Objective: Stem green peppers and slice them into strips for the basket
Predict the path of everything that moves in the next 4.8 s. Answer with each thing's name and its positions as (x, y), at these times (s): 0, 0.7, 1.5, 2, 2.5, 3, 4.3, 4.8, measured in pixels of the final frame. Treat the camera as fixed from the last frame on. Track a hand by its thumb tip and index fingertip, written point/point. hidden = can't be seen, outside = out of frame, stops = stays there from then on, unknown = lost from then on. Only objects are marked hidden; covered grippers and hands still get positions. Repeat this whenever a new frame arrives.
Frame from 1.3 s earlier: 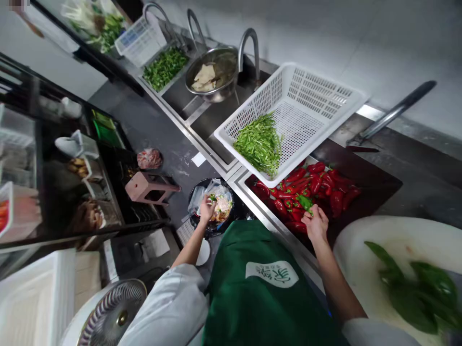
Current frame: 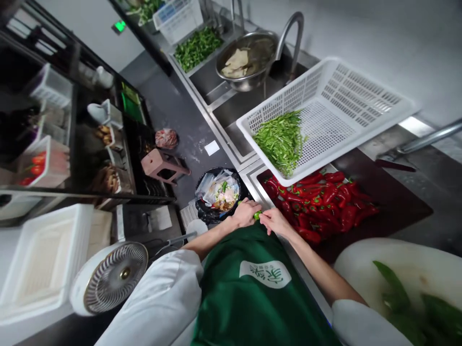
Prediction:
short green pepper: (257, 216) (184, 203) (246, 221) (367, 249) (421, 270) (420, 264) stops
slender curved green pepper: (391, 280) (391, 280) (391, 280) (391, 280) (394, 278) (397, 276) (394, 266) (394, 266)
wide plump green pepper: (409, 330) (409, 330) (409, 330) (409, 330) (409, 330) (409, 330) (399, 327) (398, 323)
left hand: (256, 217)/(259, 214) (186, 203)/(185, 202) (243, 222)/(244, 219) (379, 267)/(361, 247) (437, 300)/(434, 289) (408, 303)/(406, 306) (420, 332)/(417, 321) (423, 333)/(418, 321)
right hand: (256, 215)/(262, 224) (196, 196)/(200, 204) (242, 227)/(241, 234) outside outside outside outside outside

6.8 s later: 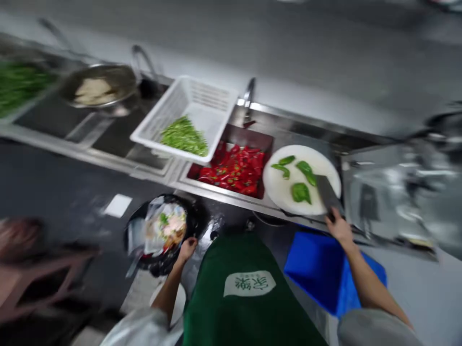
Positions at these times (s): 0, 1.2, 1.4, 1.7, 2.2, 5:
steel cleaver with dark handle: (328, 196) (329, 204) (328, 204) (329, 206) (310, 200) hidden
long thick green pepper: (307, 172) (307, 172) (307, 172) (309, 181) (305, 192) (305, 192)
wide plump green pepper: (299, 193) (314, 155) (316, 158) (311, 158) stops
thin pointed green pepper: (307, 194) (322, 157) (318, 154) stops
left hand: (202, 238)/(200, 241) (327, 159)/(322, 150) (326, 150)/(318, 144) (312, 177)/(310, 175) (295, 196)/(295, 197) (234, 168)/(235, 167)
right hand: (329, 218)/(336, 211) (332, 229)/(334, 219) (332, 229)/(334, 219) (333, 233)/(334, 223) (311, 228)/(311, 218) unknown

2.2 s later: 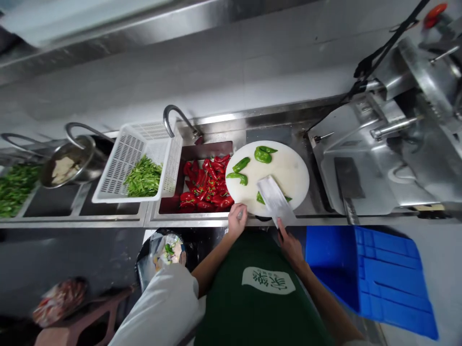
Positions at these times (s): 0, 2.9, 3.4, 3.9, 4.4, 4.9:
steel cleaver with dark handle: (276, 201) hidden hidden hidden (291, 201) (287, 196)
left hand: (245, 209)/(248, 209) (210, 185)/(211, 183) (213, 185)/(214, 184) (206, 186)/(206, 182) (211, 203)/(215, 201) (255, 197)/(261, 197)

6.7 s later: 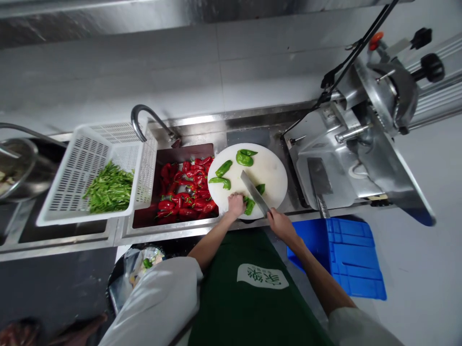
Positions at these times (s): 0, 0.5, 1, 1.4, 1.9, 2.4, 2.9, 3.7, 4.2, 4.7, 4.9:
steel cleaver with dark handle: (256, 194) (301, 206) (301, 208) (281, 197) (264, 195) (263, 195) (261, 192) (261, 192) stops
long thick green pepper: (250, 202) (257, 190) (253, 192) (250, 194) (254, 192) stops
left hand: (244, 203)/(243, 197) (256, 191)/(256, 184) unknown
right hand: (269, 214)/(269, 216) (302, 232)/(300, 236) (302, 233)/(299, 237) (292, 223)/(291, 224) (273, 216)/(274, 213) (273, 218)/(273, 213) (272, 216)/(272, 213) (270, 213)/(271, 211) (271, 217)/(270, 214) stops

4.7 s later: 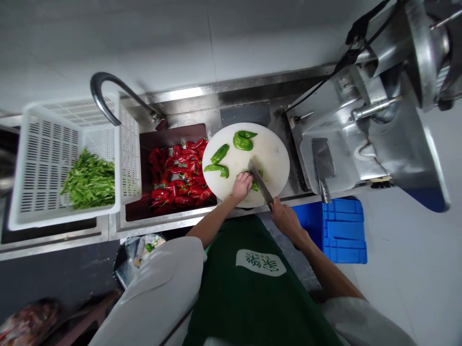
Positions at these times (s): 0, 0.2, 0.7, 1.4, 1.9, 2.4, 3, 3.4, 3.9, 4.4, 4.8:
steel cleaver with dark handle: (261, 184) (257, 181) (257, 183) (254, 181) (251, 179) (248, 175) (245, 174) stops
left hand: (253, 179)/(255, 178) (252, 179)/(254, 179) (251, 180)/(253, 181) (247, 181)/(251, 181) (246, 181)/(250, 181) (245, 181)/(248, 181) (245, 181)/(247, 182) (243, 183)/(246, 183) (242, 183)/(245, 184) stops
right hand: (270, 204)/(271, 204) (270, 204)/(270, 204) (265, 202)/(266, 203) (261, 199)/(262, 200) (260, 200)/(261, 200) (257, 196)/(259, 196) (255, 197)/(257, 196) (253, 195)/(255, 196) (251, 193)/(253, 193) stops

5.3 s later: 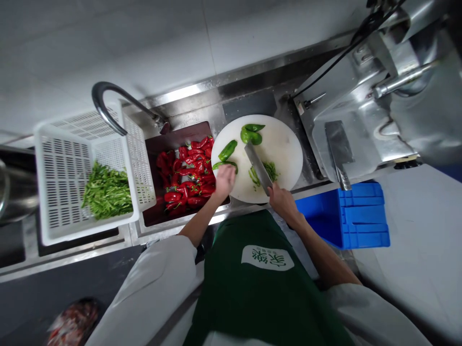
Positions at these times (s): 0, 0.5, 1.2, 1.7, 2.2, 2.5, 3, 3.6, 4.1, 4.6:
steel cleaver with dark handle: (258, 168) (266, 180) (253, 180) (254, 183) (262, 179) (251, 189) (272, 176) (267, 179) (261, 180) (260, 180)
slender curved green pepper: (224, 165) (239, 174) (230, 179) (230, 179) (240, 180) (240, 180) (247, 177) (246, 181) stops
left hand: (234, 171)/(236, 170) (226, 179)/(227, 176) (198, 210)/(201, 206) (218, 177)/(220, 176) (234, 183)/(230, 184) (235, 188)/(232, 186) (242, 177)/(240, 176) (243, 186)/(248, 183) (248, 184)/(250, 180) (248, 182)/(249, 182)
right hand: (268, 189)/(271, 189) (280, 205)/(278, 196) (266, 212)/(261, 195) (269, 213)/(263, 193) (277, 201)/(274, 196) (269, 206)/(269, 208) (290, 198)/(291, 204) (286, 199)/(287, 205) (278, 197)/(279, 197) (278, 199)/(279, 200)

